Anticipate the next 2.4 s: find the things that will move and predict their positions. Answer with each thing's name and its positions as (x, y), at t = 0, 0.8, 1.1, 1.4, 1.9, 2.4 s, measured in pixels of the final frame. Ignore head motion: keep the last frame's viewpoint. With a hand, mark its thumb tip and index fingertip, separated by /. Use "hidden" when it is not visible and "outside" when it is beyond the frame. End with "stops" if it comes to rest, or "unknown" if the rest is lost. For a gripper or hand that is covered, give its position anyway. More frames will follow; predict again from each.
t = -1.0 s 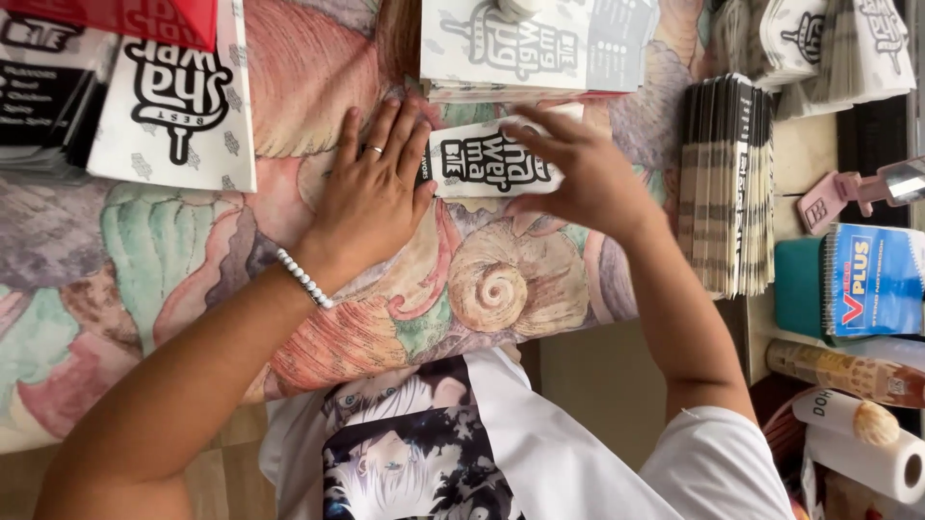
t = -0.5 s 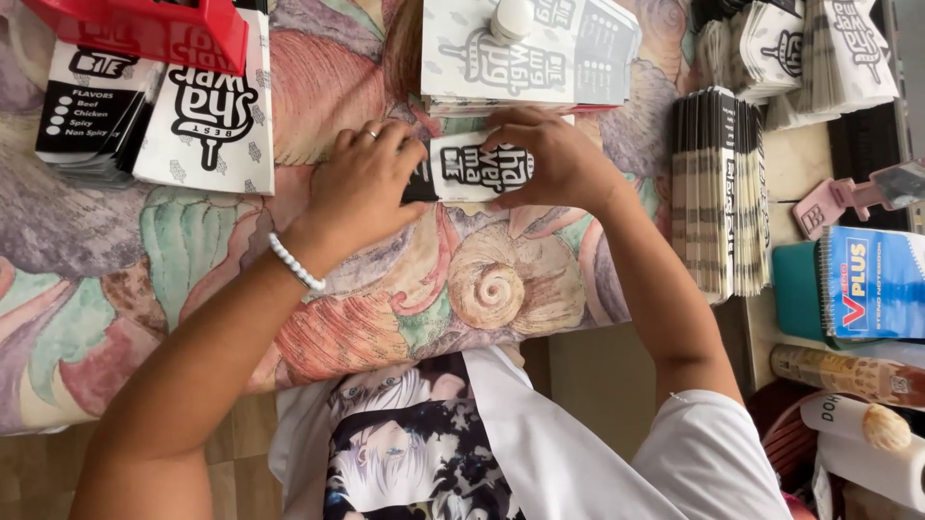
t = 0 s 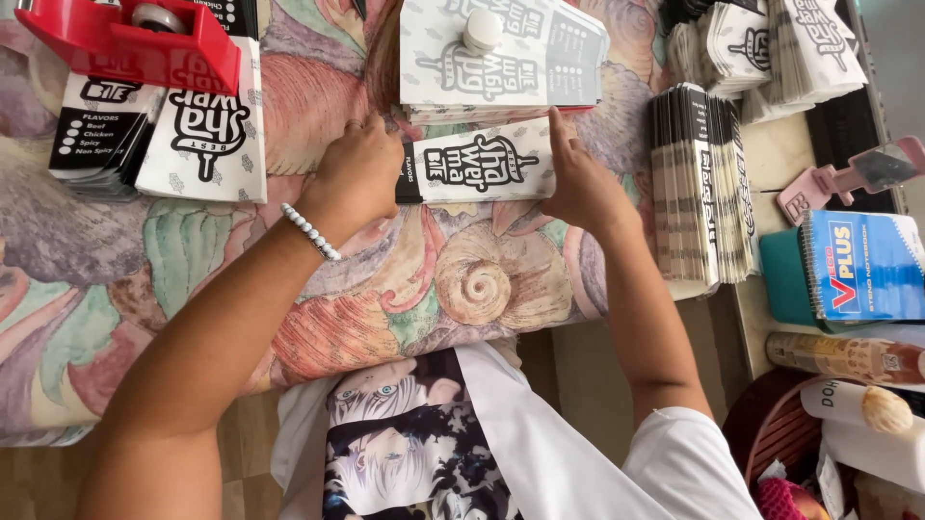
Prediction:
left hand: (391, 215)/(386, 157) (387, 212)/(379, 171) (386, 212)/(376, 174) (376, 199)/(373, 173) (395, 192)/(394, 155) (428, 192)/(421, 143)
right hand: (546, 213)/(552, 112) (542, 208)/(553, 122) (537, 187)/(555, 122) (451, 200)/(447, 144) (438, 204)/(429, 153) (441, 209)/(434, 158)

